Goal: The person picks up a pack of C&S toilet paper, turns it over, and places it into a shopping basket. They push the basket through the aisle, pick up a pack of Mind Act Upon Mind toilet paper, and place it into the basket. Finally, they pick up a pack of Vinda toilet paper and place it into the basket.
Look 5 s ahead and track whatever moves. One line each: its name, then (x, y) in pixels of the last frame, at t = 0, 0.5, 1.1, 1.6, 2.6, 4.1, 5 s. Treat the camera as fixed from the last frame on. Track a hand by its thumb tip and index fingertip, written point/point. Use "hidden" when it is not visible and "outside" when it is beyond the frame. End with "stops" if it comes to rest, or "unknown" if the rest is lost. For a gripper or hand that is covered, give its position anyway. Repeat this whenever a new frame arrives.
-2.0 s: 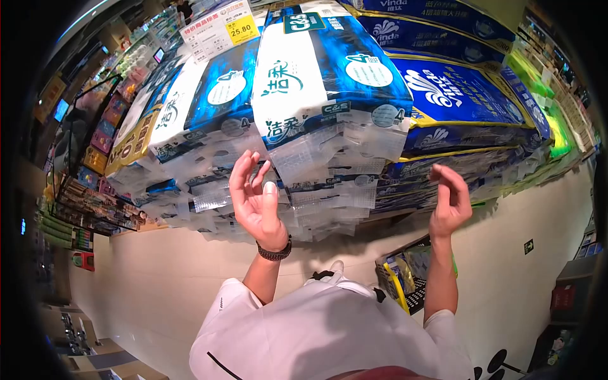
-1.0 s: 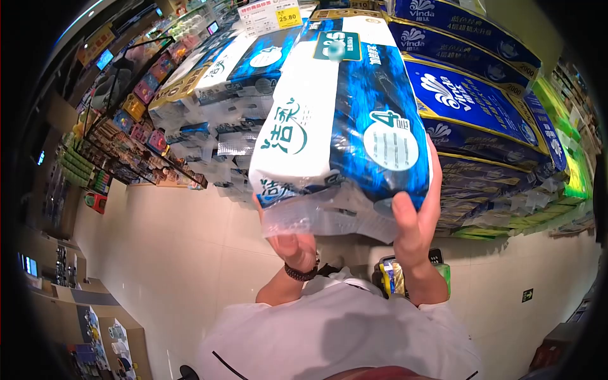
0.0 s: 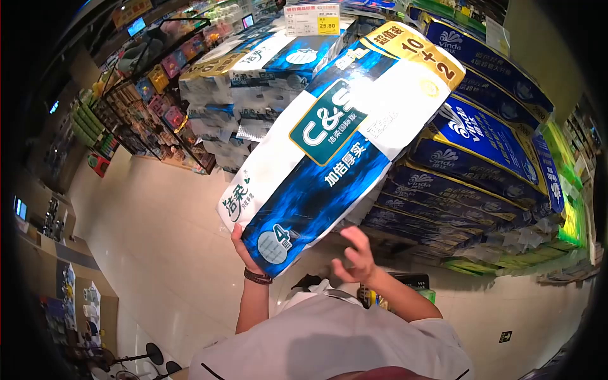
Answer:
blue and white C&S toilet paper pack: (334, 138) (351, 154) (404, 155) (443, 143) (423, 140) (440, 164) (442, 169)
left hand: (235, 225)/(256, 207) (222, 214)/(238, 195) (203, 107)/(245, 87) (256, 85)/(299, 75) (303, 129)/(298, 110) (305, 86)/(298, 84) (295, 87)/(292, 85)
right hand: (336, 261)/(344, 251) (488, 123)/(468, 107) (562, 223)/(557, 206) (572, 213)/(566, 195) (547, 201)/(547, 186) (545, 171)/(534, 162) (544, 172)/(533, 163)

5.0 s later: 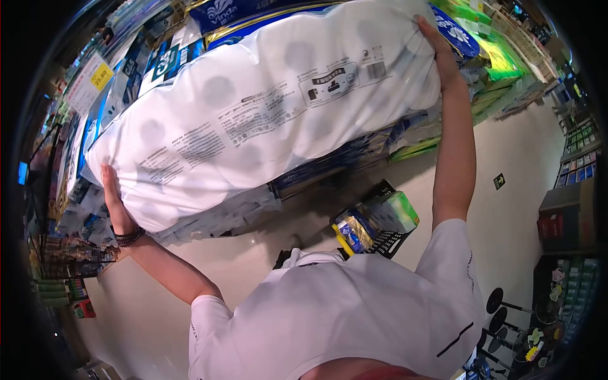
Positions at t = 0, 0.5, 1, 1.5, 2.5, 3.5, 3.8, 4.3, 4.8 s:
blue and white C&S toilet paper pack: (275, 112) (237, 123) (250, 128) (253, 139) (246, 130) (254, 124) (254, 125) (297, 180) (367, 230)
left hand: (102, 171)/(108, 161) (105, 168)/(119, 152) (102, 165)/(108, 154) (99, 167)/(104, 158) (104, 168)/(117, 151) (104, 171)/(113, 158) (106, 173)/(118, 156) (143, 248)/(143, 213) (367, 238)/(380, 190)
right hand: (421, 23)/(401, 20) (421, 18)/(398, 21) (423, 22)/(406, 22) (425, 23)/(400, 15) (425, 23)/(405, 25) (426, 26)/(406, 23) (426, 27)/(403, 23) (477, 116)/(459, 105) (437, 219)/(434, 215)

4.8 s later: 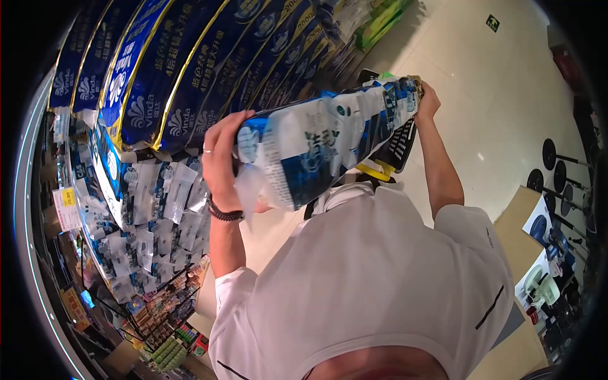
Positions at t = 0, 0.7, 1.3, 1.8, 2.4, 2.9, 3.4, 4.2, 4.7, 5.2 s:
blue and white C&S toilet paper pack: (328, 138) (372, 121) (380, 101) (381, 87) (386, 78) (385, 80) (377, 96) (364, 96) (379, 87) (376, 75)
green toilet paper pack: (388, 78) (388, 78) (388, 78) (399, 88) (388, 81) (398, 78) (392, 79) (386, 75) (397, 81) (397, 84)
left hand: (275, 163)/(240, 113) (376, 141)/(394, 114) (388, 118)/(404, 92) (380, 119)/(397, 108) (393, 96)/(409, 86) (405, 99)/(414, 91) (394, 122)/(404, 112) (324, 102)/(339, 103) (355, 85)/(354, 83) (357, 80)/(373, 66)
right hand: (425, 83)/(420, 80) (401, 115)/(384, 117) (416, 112)/(406, 112) (412, 103)/(411, 80) (399, 89)/(393, 64) (409, 93)/(408, 70) (405, 100)/(405, 77) (399, 94)/(400, 75) (407, 96)/(407, 75) (396, 98)/(403, 84)

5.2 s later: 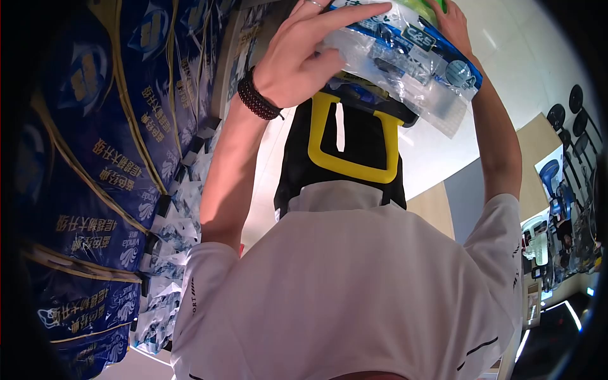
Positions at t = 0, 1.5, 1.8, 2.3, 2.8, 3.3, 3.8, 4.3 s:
blue and white C&S toilet paper pack: (404, 55) (391, 65) (395, 58) (404, 71) (451, 18) hidden hidden hidden
green toilet paper pack: (423, 8) (444, 12) (444, 12) (444, 12) outside hidden hidden hidden
black shopping basket with yellow handle: (371, 85) (371, 85) (371, 85) (435, 99) (505, 76) hidden hidden hidden
dark blue and gold Vinda toilet paper pack: hidden (365, 95) (369, 89) (379, 112) (422, 61) outside hidden hidden
left hand: (338, 52)/(389, 7) (345, 82)/(368, 37) (355, 76)/(371, 33) (342, 175)/(350, 158) (360, 111)/(379, 105) (408, 8)/outside unknown
right hand: (415, 24)/outside (383, 112)/(384, 112) (377, 105)/(379, 97) (368, 180)/(372, 165) (391, 139)/(395, 113) (443, 38)/(458, 32) unknown

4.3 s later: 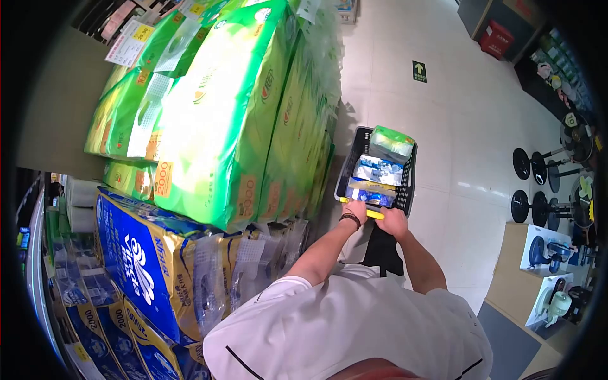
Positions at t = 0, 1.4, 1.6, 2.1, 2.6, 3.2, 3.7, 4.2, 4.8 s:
blue and white C&S toilet paper pack: (379, 170) (380, 60) (378, 51) (371, 35) (348, 11) (314, 3) (288, 5) (272, 7) (245, 13)
green toilet paper pack: (391, 143) (379, 46) (376, 39) (366, 23) (335, 8) (302, 4) (277, 8) (261, 11) (236, 18)
black shopping basket with yellow handle: (377, 174) (378, 62) (375, 54) (367, 35) (346, 15) (316, 8) (290, 9) (272, 10) (249, 15)
dark blue and gold Vinda toilet paper pack: (371, 192) (382, 74) (379, 63) (376, 43) (358, 16) (326, 4) (299, 4) (282, 4) (256, 11)
left hand: (362, 212)/(360, 210) (381, 88)/(379, 88) (379, 76)/(378, 79) (380, 51)/(378, 53) (372, 24)/(366, 28) (337, 10)/(335, 12) (313, 6)/(313, 8) (293, 6)/(292, 9) (269, 12)/(268, 14)
right hand: (378, 219)/(384, 215) (393, 85)/(397, 84) (391, 75)/(395, 74) (391, 49)/(392, 47) (374, 22)/(374, 21) (341, 6)/(340, 6) (317, 2)/(316, 3) (294, 1)/(293, 1) (268, 5)/(267, 5)

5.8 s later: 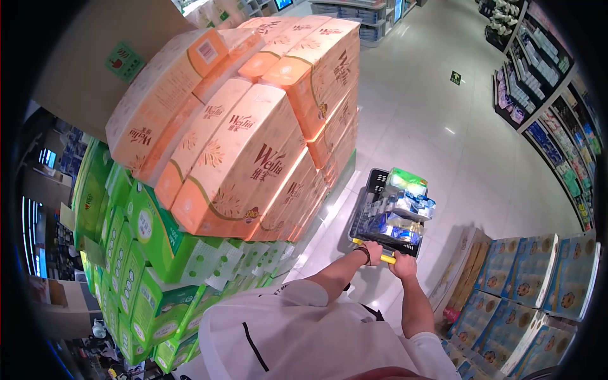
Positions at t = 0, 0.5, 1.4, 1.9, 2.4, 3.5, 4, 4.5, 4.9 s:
blue and white C&S toilet paper pack: (410, 204) (418, 166) (417, 94) (392, 71) (370, 60) (324, 44) (297, 43) (279, 43) (266, 41)
green toilet paper pack: (407, 182) (415, 146) (408, 82) (381, 62) (358, 54) (313, 42) (286, 42) (269, 42) (256, 40)
black shopping basket with yellow handle: (389, 214) (400, 172) (408, 105) (391, 81) (371, 68) (328, 51) (301, 48) (281, 48) (266, 46)
dark blue and gold Vinda toilet paper pack: (402, 228) (413, 188) (422, 111) (403, 84) (382, 70) (337, 50) (308, 47) (289, 47) (275, 44)
left hand: (376, 259)/(374, 256) (394, 213)/(391, 212) (416, 138)/(411, 140) (411, 105)/(408, 108) (398, 85)/(396, 88) (350, 60)/(347, 63) (322, 51)/(321, 54) (300, 50)/(300, 53) (279, 49)/(279, 52)
right hand: (391, 263)/(396, 259) (409, 216)/(412, 212) (426, 130)/(428, 129) (418, 101)/(418, 98) (403, 81)/(402, 78) (354, 54)/(351, 52) (327, 47)/(325, 46) (305, 46)/(303, 43) (285, 45)/(284, 44)

